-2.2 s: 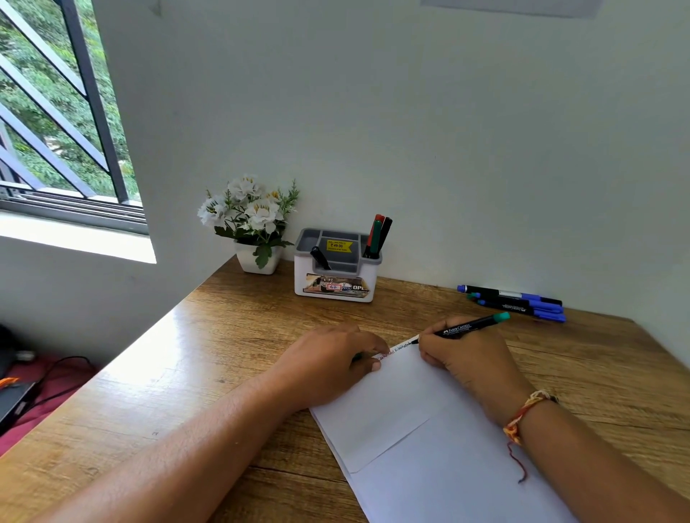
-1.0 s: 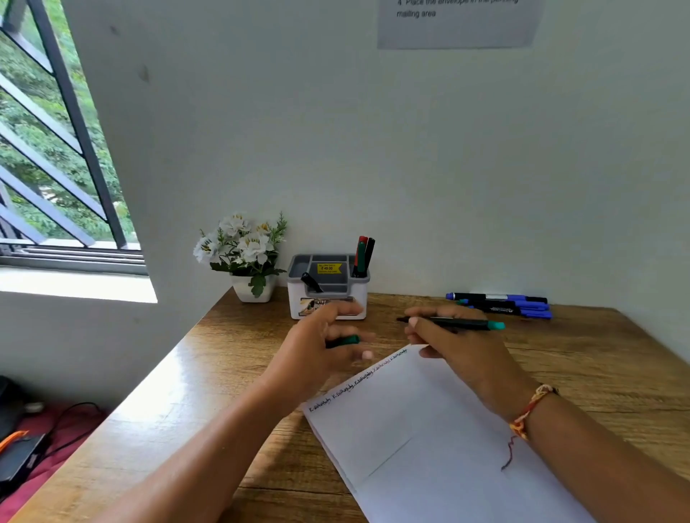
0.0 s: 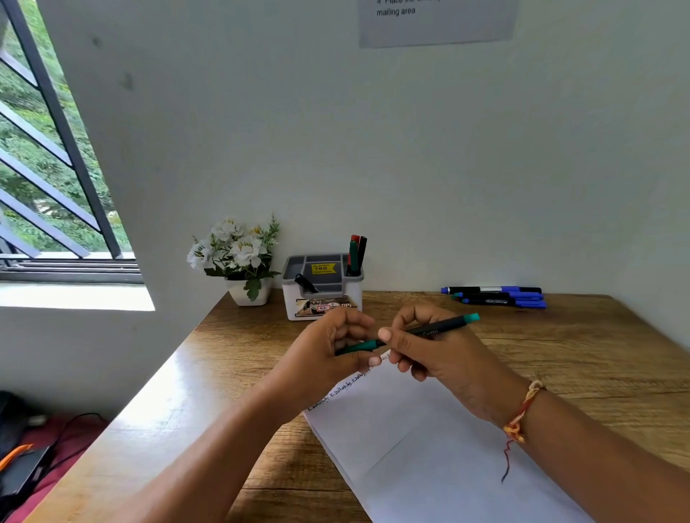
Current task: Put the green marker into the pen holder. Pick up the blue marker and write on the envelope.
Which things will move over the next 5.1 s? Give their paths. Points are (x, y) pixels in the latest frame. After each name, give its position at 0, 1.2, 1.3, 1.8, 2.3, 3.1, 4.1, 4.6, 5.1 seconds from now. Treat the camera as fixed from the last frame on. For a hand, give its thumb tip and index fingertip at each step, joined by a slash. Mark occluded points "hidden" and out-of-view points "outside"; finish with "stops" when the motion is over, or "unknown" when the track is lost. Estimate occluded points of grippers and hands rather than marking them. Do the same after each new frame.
green marker with black barrel: (415, 332) (402, 309) (403, 300) (357, 260) (333, 270) (339, 272) stops
thick blue permanent marker: (481, 289) (481, 289) (481, 289) (481, 289) (481, 289) (481, 289) (465, 291) (459, 296) (453, 279)
green marker cap: (358, 347) (370, 331) (375, 331) hidden hidden (342, 263) stops
left hand: (379, 363)/(373, 324) (375, 341)/(365, 335) (378, 345)/(365, 330) (341, 323)/(323, 308) (335, 320)/(319, 306) (363, 350)/(356, 330) (367, 353)/(361, 335) stops
right hand: (381, 329)/(388, 337) (376, 327)/(367, 325) (385, 316)/(374, 318) (357, 256)/(361, 249) (341, 260)/(333, 247) (458, 313)/(465, 294) (473, 294)/(470, 286) (460, 297)/(457, 291) (446, 282)/(446, 273)

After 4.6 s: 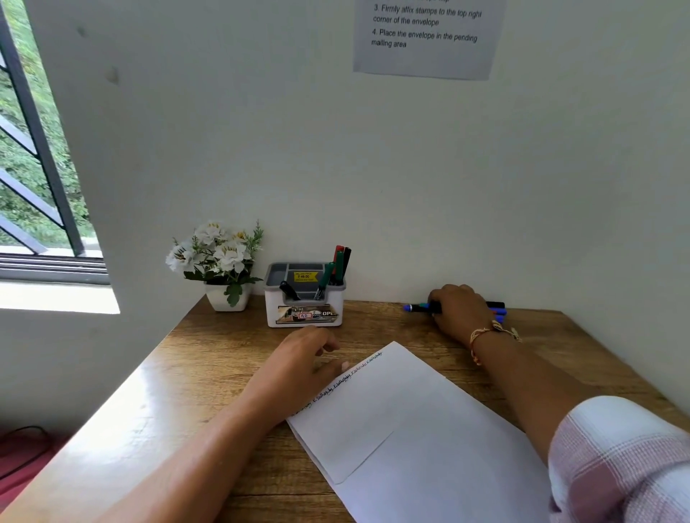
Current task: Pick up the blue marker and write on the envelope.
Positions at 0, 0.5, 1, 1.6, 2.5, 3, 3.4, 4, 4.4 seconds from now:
thick blue permanent marker: (436, 307) (433, 292) (409, 314) (365, 343) (462, 346) (474, 336) (435, 354) (410, 352) (404, 351)
wide blue marker cap: hidden hidden hidden (349, 343) (352, 345) (318, 346) (324, 362) (331, 378) hidden
left hand: (350, 359)/(343, 345) (350, 360)/(343, 344) (349, 362)/(342, 348) (369, 354)/(361, 349) (361, 348)/(374, 343) (334, 346)/(338, 345) (337, 363)/(347, 364) (349, 377)/(361, 357) (356, 377)/(367, 355)
right hand: (434, 309)/(430, 303) (422, 294)/(422, 286) (392, 328)/(409, 314) (390, 295)/(366, 316) (380, 317)/(357, 323) (412, 306)/(400, 320) (387, 335)/(386, 340) (388, 346)/(386, 349) (381, 348)/(383, 352)

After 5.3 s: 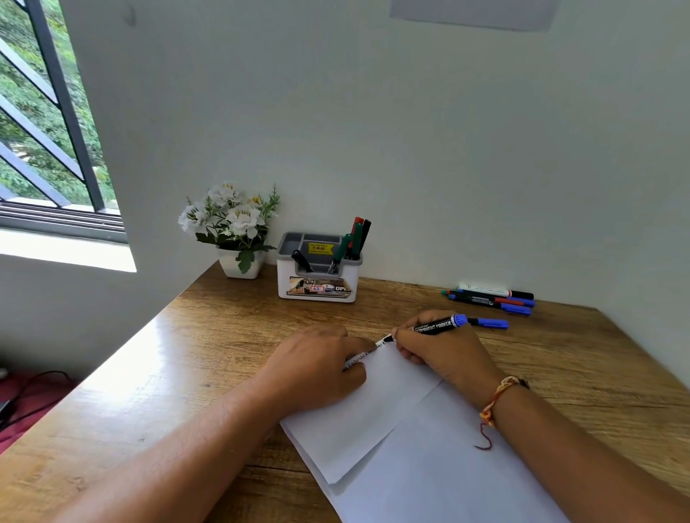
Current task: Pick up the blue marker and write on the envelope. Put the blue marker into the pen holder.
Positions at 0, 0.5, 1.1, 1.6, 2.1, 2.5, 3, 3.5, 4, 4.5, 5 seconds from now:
thick blue permanent marker: (426, 329) (431, 327) (429, 327) (430, 328) (431, 326) (432, 327) (433, 327) (437, 325) (425, 307) (423, 308) (408, 315)
wide blue marker cap: hidden hidden hidden hidden hidden hidden hidden hidden (344, 312) (354, 316) (358, 321)
left hand: (366, 358)/(380, 332) (364, 358)/(378, 332) (366, 355)/(380, 330) (366, 355)/(379, 328) (365, 357)/(379, 329) (365, 355)/(379, 329) (365, 355)/(378, 328) (365, 358)/(379, 331) (352, 322)/(348, 289) (359, 328)/(357, 286) (360, 334)/(368, 309)
right hand: (397, 335)/(398, 341) (402, 333)/(401, 342) (404, 335)/(403, 343) (405, 336)/(403, 341) (407, 335)/(406, 343) (410, 334)/(412, 347) (409, 332)/(411, 348) (410, 330)/(413, 344) (397, 302)/(383, 289) (401, 294)/(379, 300) (386, 309)/(386, 318)

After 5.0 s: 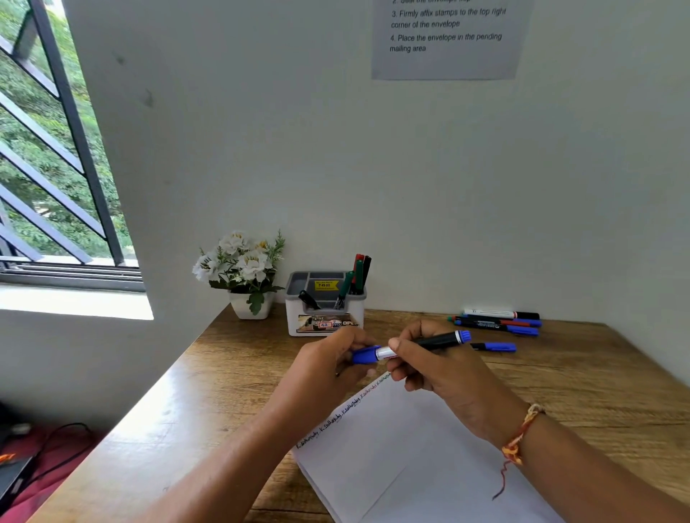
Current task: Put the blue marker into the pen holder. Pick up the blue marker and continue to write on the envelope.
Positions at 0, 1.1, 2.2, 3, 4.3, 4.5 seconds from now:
thick blue permanent marker: (412, 346) (394, 345) (300, 250) (299, 280) stops
slim blue marker with teal end: (485, 346) (485, 346) (485, 346) (485, 346) (415, 346) (415, 350)
wide blue marker cap: (364, 356) (347, 341) (308, 229) (302, 270) stops
slim blue marker cap: (501, 347) (501, 347) hidden hidden (373, 350) (374, 354)
left hand: (368, 368)/(374, 343) (360, 354)/(363, 330) (301, 319)/(275, 296) (335, 333)/(328, 313) (377, 363)/(384, 350) (376, 361)/(388, 345)
right hand: (391, 342)/(392, 350) (398, 334)/(377, 331) (297, 247)/(303, 219) (340, 266)/(353, 269) (382, 328)/(370, 343) (382, 334)/(370, 348)

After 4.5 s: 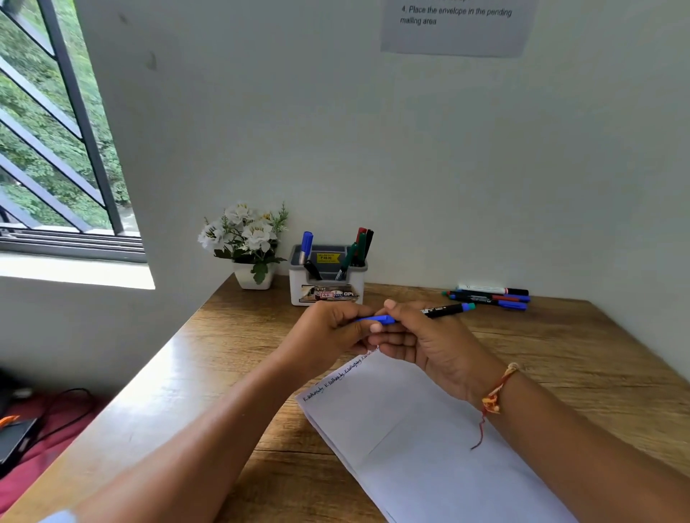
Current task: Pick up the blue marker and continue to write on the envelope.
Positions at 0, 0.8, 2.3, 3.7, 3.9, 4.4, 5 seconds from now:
slim blue marker with teal end: (416, 314) (433, 313) (349, 389) (349, 389) (349, 387) stops
slim blue marker cap: (375, 320) (331, 319) (302, 364) stops
left hand: (378, 325)/(390, 310) (327, 321)/(332, 312) (310, 395)/(316, 384) stops
right hand: (385, 299)/(373, 314) (389, 302)/(373, 317) (318, 406)/(309, 407) (321, 406)/(311, 403) (320, 405)/(310, 400) (323, 403)/(314, 401) (325, 402)/(316, 398)

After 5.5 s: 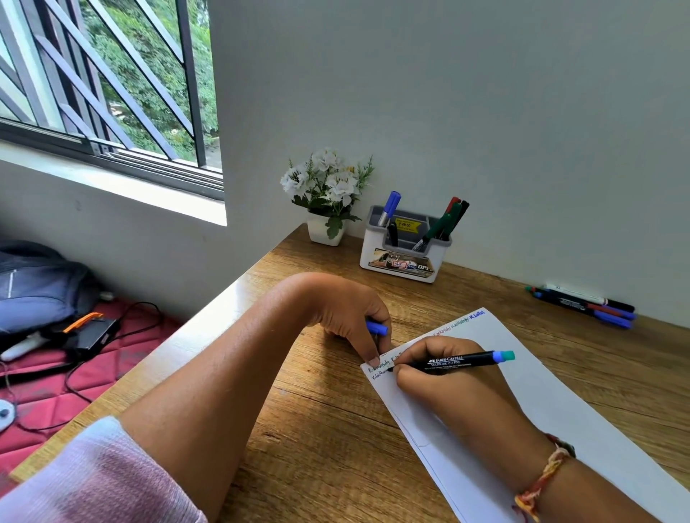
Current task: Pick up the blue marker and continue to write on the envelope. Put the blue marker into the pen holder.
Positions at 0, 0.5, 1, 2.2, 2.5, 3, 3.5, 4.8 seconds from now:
slim blue marker with teal end: (454, 362) (454, 363) (454, 362) (508, 328) (532, 320) (530, 321) (493, 321) (474, 209)
slim blue marker cap: (376, 328) (377, 328) (376, 328) (408, 297) (430, 303) (430, 303) (431, 306) hidden
left hand: (377, 361)/(384, 352) (379, 364)/(385, 352) (379, 362)/(385, 352) (414, 313)/(419, 319) (435, 321)/(453, 305) (437, 320)/(454, 308) (440, 322)/(458, 313) (433, 289)/(416, 278)
right hand: (394, 372)/(388, 366) (397, 372)/(392, 365) (398, 370)/(395, 366) (466, 300)/(451, 294) (493, 292)/(475, 296) (494, 294)/(477, 300) (471, 299)/(470, 306) (502, 188)/(492, 209)

